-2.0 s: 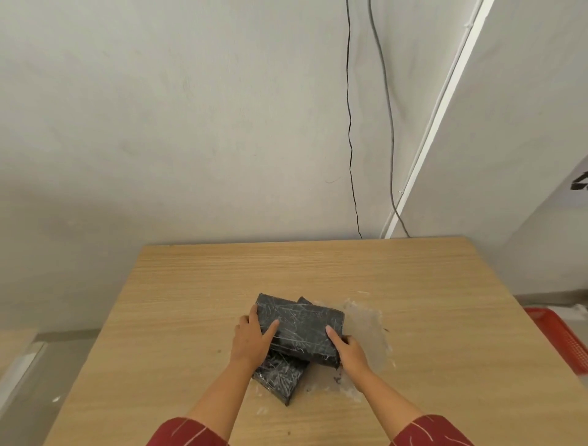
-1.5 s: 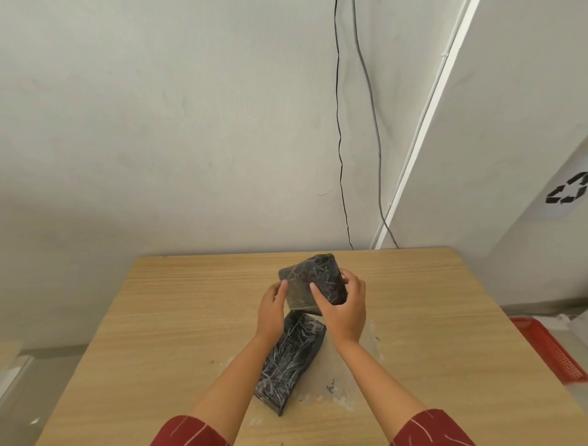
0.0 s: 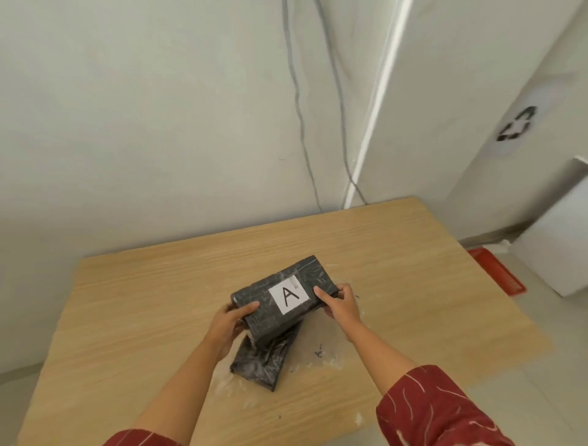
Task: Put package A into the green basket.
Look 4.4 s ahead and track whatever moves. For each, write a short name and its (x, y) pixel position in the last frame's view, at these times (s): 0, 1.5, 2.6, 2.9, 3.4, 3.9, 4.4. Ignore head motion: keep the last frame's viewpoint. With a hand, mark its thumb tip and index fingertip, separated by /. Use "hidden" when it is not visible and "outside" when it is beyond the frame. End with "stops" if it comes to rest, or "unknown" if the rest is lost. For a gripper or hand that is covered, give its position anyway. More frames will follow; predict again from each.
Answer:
black wrapped package labeled A: (285, 298) outside (460, 281) (446, 291) (434, 295) (438, 295) (439, 291)
left hand: (259, 307)/(253, 302) (587, 271)/(566, 269) (431, 297)/(431, 299) (425, 307)/(412, 306) (420, 309)/(409, 303) (419, 310)/(409, 302) (427, 269)/(416, 269)
right hand: (314, 290)/(328, 293) outside (466, 282)/(468, 280) (449, 289)/(452, 286) (438, 295)/(446, 295) (435, 301)/(430, 289) (436, 271)/(432, 270)

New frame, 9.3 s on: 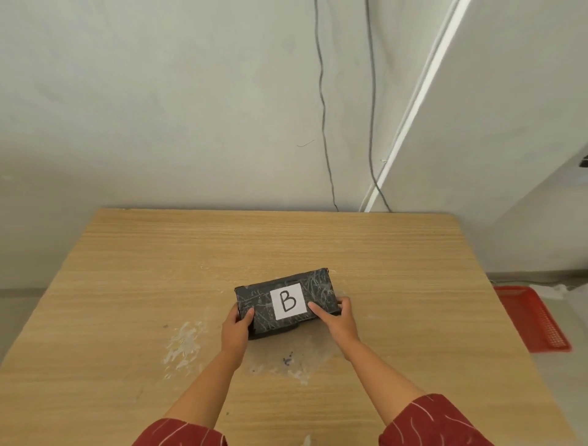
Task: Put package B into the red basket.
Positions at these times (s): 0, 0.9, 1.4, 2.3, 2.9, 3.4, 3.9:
black wrapped package labeled B: (287, 303) outside outside outside (566, 322) (532, 319) (522, 318)
left hand: (251, 310)/(244, 302) (548, 340)/(542, 336) outside outside (537, 320)/(525, 321) (513, 325)/(506, 322) (512, 326)/(508, 322)
right hand: (310, 304)/(330, 301) outside outside outside outside/(585, 325) (550, 321)/(549, 319) (536, 321)/(543, 317)

